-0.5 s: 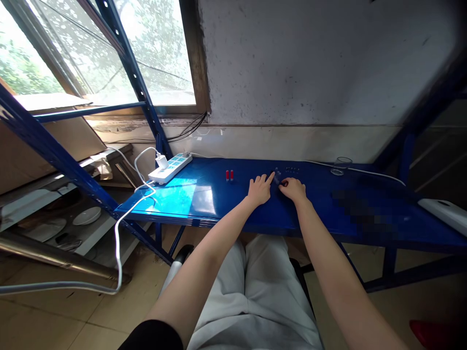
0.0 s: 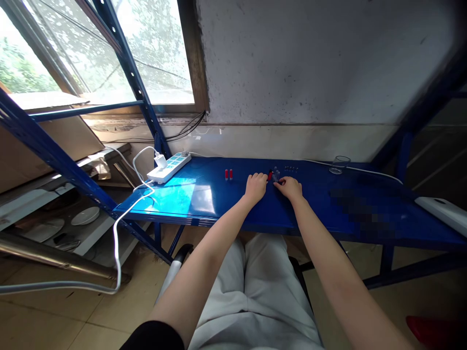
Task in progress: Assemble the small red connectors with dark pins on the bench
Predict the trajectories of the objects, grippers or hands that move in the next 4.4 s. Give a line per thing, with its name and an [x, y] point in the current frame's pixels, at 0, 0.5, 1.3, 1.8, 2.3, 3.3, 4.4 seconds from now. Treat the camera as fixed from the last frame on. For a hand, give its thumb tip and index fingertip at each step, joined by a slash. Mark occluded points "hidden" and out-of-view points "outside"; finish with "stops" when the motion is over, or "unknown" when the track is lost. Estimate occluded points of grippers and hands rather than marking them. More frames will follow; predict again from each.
small red connector: [282, 182] [281, 181] [278, 179] [278, 180] [278, 181] [272, 183] [269, 186]
left hand: [267, 180]/[267, 181] [251, 179]/[250, 178] [247, 177]/[247, 176] [247, 176]/[247, 175] [247, 178]/[247, 177] [251, 180]/[251, 180] [254, 182]/[256, 176]
right hand: [275, 183]/[279, 183] [275, 182]/[278, 182] [273, 178]/[274, 180] [274, 179]/[274, 181] [274, 181]/[275, 183] [271, 184]/[272, 185] [268, 187]/[268, 187]

